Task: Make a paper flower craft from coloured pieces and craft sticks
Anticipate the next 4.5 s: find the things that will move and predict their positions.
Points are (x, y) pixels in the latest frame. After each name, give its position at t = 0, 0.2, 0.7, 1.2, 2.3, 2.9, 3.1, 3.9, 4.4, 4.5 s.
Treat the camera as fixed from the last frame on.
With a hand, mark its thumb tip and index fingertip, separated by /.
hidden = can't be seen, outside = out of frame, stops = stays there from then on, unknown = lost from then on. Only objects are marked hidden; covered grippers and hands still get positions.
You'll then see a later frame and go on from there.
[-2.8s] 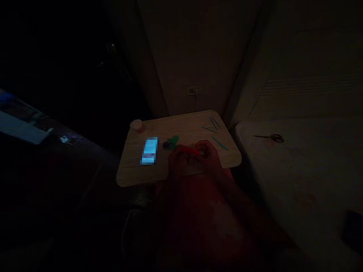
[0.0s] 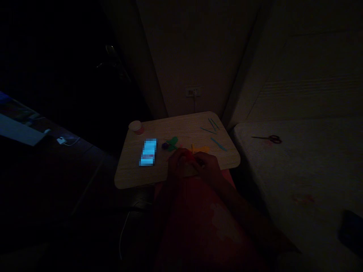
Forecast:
left hand: (185, 155)/(189, 155) (197, 167)/(194, 157) (193, 160)/(196, 161) (190, 161)/(191, 166) (193, 157)/(190, 167) (196, 160)/(196, 165) (197, 159)/(196, 165) (196, 160)/(195, 168) (192, 158)/(193, 164) (191, 157)/(193, 163)
right hand: (189, 161)/(189, 162) (188, 161)/(195, 167) (198, 157)/(195, 158) (191, 163)/(194, 168) (192, 158)/(196, 167) (197, 156)/(199, 164) (196, 156)/(198, 164) (194, 157)/(194, 165) (196, 157)/(197, 165) (196, 156)/(196, 163)

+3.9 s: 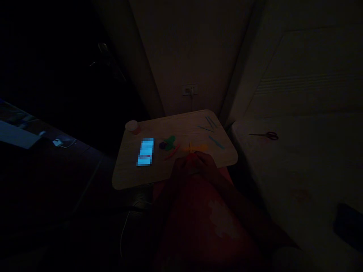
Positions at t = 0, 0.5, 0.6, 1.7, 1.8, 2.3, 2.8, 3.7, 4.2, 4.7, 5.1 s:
left hand: (194, 159)/(193, 167) (190, 157)/(191, 163) (188, 156)/(191, 162) (187, 157)/(190, 162) (190, 158)/(192, 161) (191, 160)/(193, 165) (187, 155)/(189, 163) (191, 154)/(193, 157) (191, 158)/(191, 163) (192, 159)/(189, 170) (187, 157)/(191, 162)

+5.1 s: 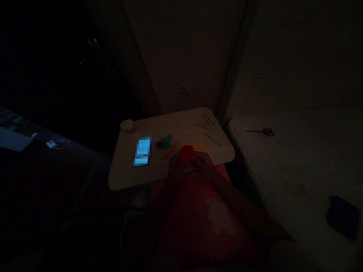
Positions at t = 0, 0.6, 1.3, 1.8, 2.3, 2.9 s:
red paper flower piece: (187, 153) (182, 152) (184, 155) (179, 153) stops
left hand: (184, 155)/(188, 161) (188, 154)/(189, 152) (191, 155)/(196, 159) (185, 150)/(186, 160) (185, 153)/(187, 153) (186, 152)/(188, 154)
right hand: (191, 156)/(189, 165) (186, 161)/(187, 167) (186, 161)/(185, 165) (185, 162)/(177, 162) (188, 156)/(180, 151) (184, 166)/(180, 158)

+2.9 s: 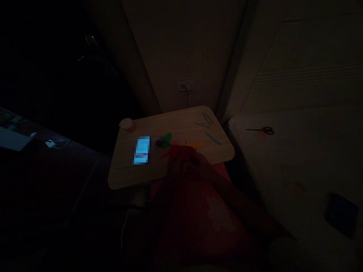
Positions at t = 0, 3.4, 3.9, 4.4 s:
red paper flower piece: (176, 150) (120, 120) (115, 117) (148, 116)
left hand: (185, 150)/(188, 153) (116, 120)/(114, 119) (117, 118)/(117, 119) (146, 123)/(144, 122)
right hand: (183, 165)/(180, 157) (182, 167)/(179, 170) (183, 167)/(180, 170) (184, 154)/(181, 155)

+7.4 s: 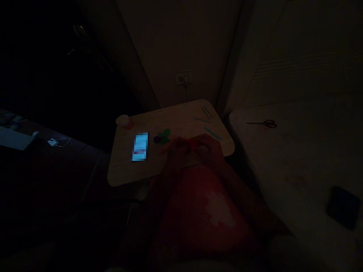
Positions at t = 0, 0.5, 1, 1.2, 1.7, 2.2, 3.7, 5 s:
red paper flower piece: (193, 143) (194, 142) (192, 142) (192, 142) (190, 142) (187, 142) (182, 142) (174, 144)
left hand: (193, 145)/(188, 144) (196, 146)/(194, 141) (195, 144)/(191, 141) (194, 143)/(190, 143) (190, 141)/(189, 144) (183, 138)/(181, 137) (179, 139)/(175, 138) (174, 141)/(177, 146)

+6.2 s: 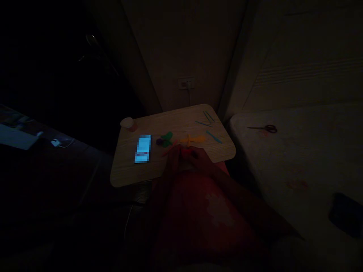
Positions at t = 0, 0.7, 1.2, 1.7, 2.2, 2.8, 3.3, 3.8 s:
left hand: (180, 146)/(182, 154) (187, 149)/(186, 155) (187, 150)/(188, 155) (187, 152)/(188, 153) (187, 151)/(185, 152) (187, 152)/(188, 154) stops
right hand: (183, 155)/(185, 157) (185, 158)/(183, 158) (189, 149)/(190, 158) (188, 150)/(191, 157) (187, 155)/(184, 154) (186, 155)/(189, 162) (184, 160)/(185, 164) (184, 160)/(182, 160)

